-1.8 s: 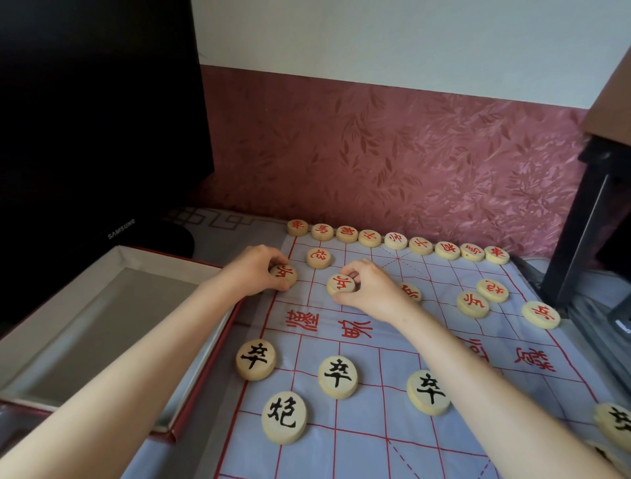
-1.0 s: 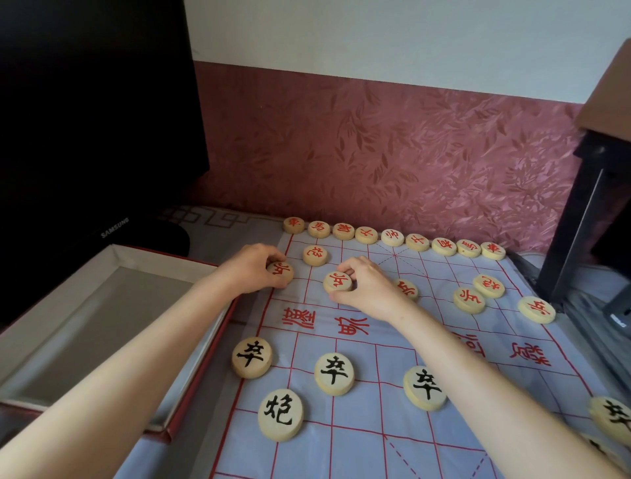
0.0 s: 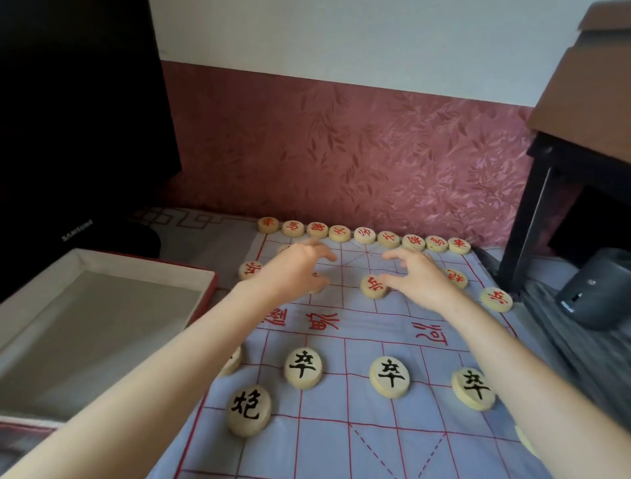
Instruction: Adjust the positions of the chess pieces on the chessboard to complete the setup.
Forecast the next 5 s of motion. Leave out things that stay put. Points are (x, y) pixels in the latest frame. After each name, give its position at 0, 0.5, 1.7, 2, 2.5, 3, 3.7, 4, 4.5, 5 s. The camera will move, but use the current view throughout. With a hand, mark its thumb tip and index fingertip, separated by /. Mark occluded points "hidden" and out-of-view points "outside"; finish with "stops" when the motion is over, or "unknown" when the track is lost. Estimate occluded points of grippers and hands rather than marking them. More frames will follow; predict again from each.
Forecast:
left hand: (329, 279)/(337, 254) (367, 289)/(387, 265) (379, 296)/(387, 255) (368, 297)/(389, 267) (382, 300)/(380, 271) (383, 299)/(379, 271) (383, 298)/(379, 268) (383, 301)/(379, 269) (393, 294)/(382, 255) (439, 277)/(446, 255)
right hand: (376, 276)/(380, 253) (428, 292)/(420, 271) (427, 304)/(430, 279) (428, 303)/(429, 282) (430, 300)/(431, 281) (431, 301)/(431, 287) (429, 301)/(431, 280) (431, 302)/(432, 280) (436, 301)/(445, 268) (503, 311)/(495, 283)

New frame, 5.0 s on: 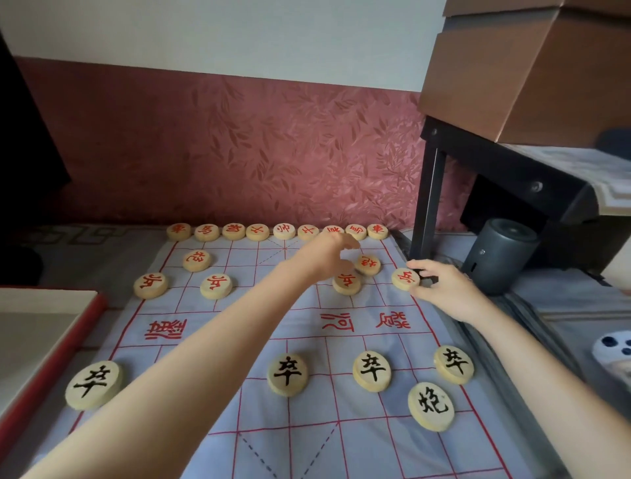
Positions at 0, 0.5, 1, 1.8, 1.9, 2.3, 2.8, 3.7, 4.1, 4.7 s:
left hand: (349, 264)/(356, 242) (361, 261)/(375, 245) (374, 267)/(371, 251) (371, 274)/(369, 251) (372, 273)/(369, 251) stops
right hand: (410, 289)/(403, 263) (402, 285)/(395, 261) (388, 283)/(403, 274) (397, 292)/(399, 266) (394, 293)/(399, 268) (404, 291)/(405, 265) stops

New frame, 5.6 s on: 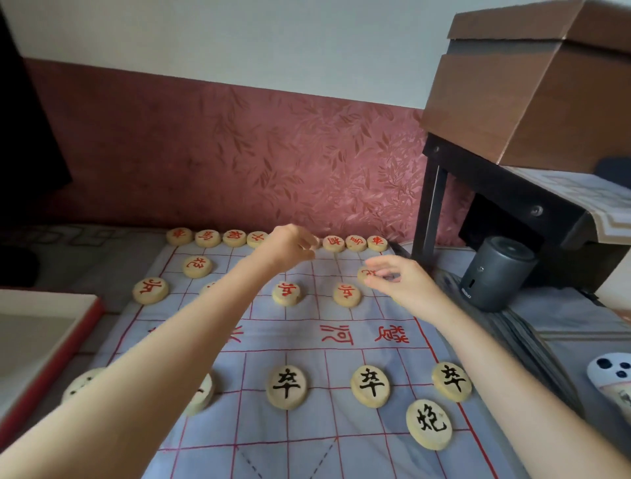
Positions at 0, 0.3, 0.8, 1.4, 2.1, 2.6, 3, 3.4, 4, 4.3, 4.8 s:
left hand: (312, 253)/(315, 242) (230, 237)/(232, 232) (159, 238)/(163, 220) (177, 242)/(190, 217) (191, 243)/(176, 221) (181, 242)/(191, 224) (188, 242)/(181, 225) (178, 249)/(178, 225) stops
right hand: (363, 279)/(362, 263) (290, 262)/(290, 249) (200, 264)/(193, 241) (196, 272)/(188, 250) (178, 276)/(196, 248) (195, 277)/(191, 251) (191, 277)/(190, 252) (181, 280)/(194, 255) (187, 277)/(188, 255) (189, 277)/(189, 254) (184, 279)/(192, 250)

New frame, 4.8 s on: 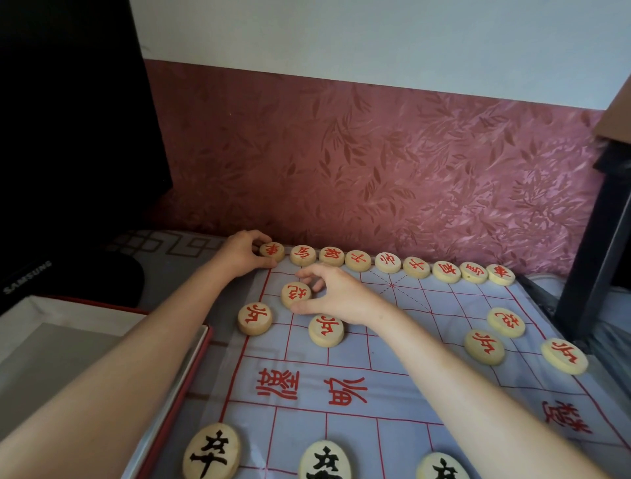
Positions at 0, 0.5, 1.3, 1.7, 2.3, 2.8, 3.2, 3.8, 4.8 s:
left hand: (276, 263)/(270, 238) (276, 263)/(271, 237) (295, 248)/(298, 222) (305, 262)/(311, 235) (313, 265)/(318, 233) (314, 257)/(310, 237) (319, 262)/(311, 234) (310, 263)/(310, 235) (312, 262)/(309, 237)
right hand: (289, 307)/(293, 271) (291, 308)/(290, 277) (336, 258)/(327, 238) (324, 258)/(319, 238) (322, 259)/(320, 232) (320, 258)/(320, 241) (322, 259)/(321, 242) stops

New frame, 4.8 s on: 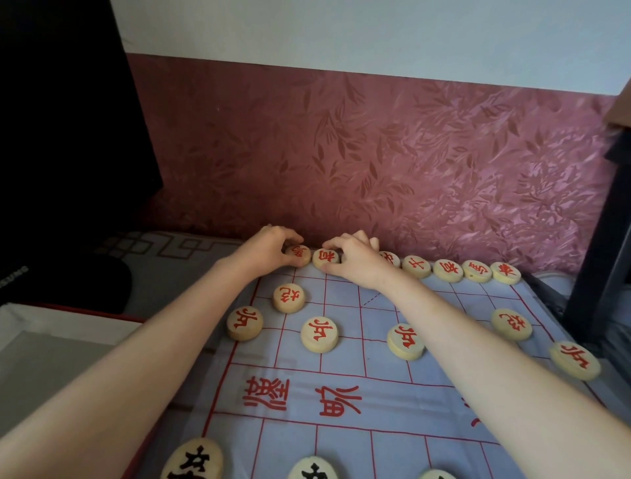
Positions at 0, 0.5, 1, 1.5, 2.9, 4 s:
left hand: (307, 262)/(304, 236) (310, 254)/(306, 226) (343, 262)/(344, 233) (363, 262)/(355, 237) (364, 260)/(361, 242) (368, 268)/(361, 238)
right hand: (317, 261)/(320, 244) (319, 263)/(324, 237) (380, 266)/(375, 242) (376, 265)/(378, 246) (379, 271)/(374, 243) (374, 268)/(377, 244)

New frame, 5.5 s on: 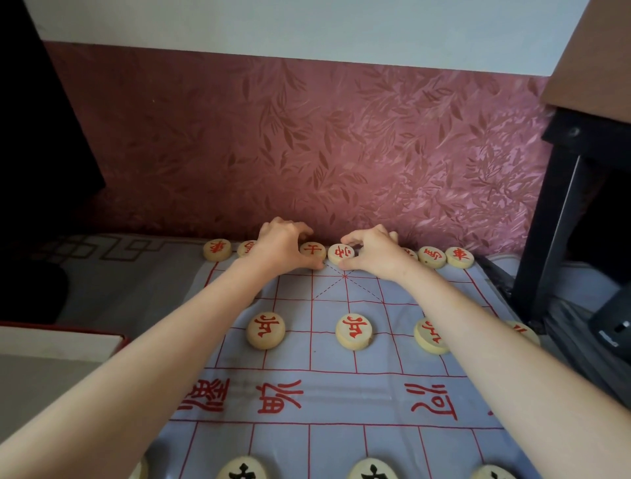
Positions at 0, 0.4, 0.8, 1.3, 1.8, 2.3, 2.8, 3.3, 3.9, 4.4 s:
left hand: (326, 261)/(312, 229) (332, 251)/(324, 226) (368, 250)/(362, 229) (390, 256)/(363, 235) (374, 257)/(377, 233) (387, 260)/(371, 240) (382, 263)/(374, 233) (382, 260)/(372, 238) (384, 264)/(371, 237) (403, 253)/(397, 232)
right hand: (334, 264)/(339, 238) (377, 242)/(375, 227) (403, 256)/(396, 241) (398, 260)/(398, 240) (396, 264)/(395, 246) (399, 262)/(398, 242) (400, 260)/(400, 234) (393, 265)/(394, 245) (393, 265)/(394, 243) (469, 247)/(452, 227)

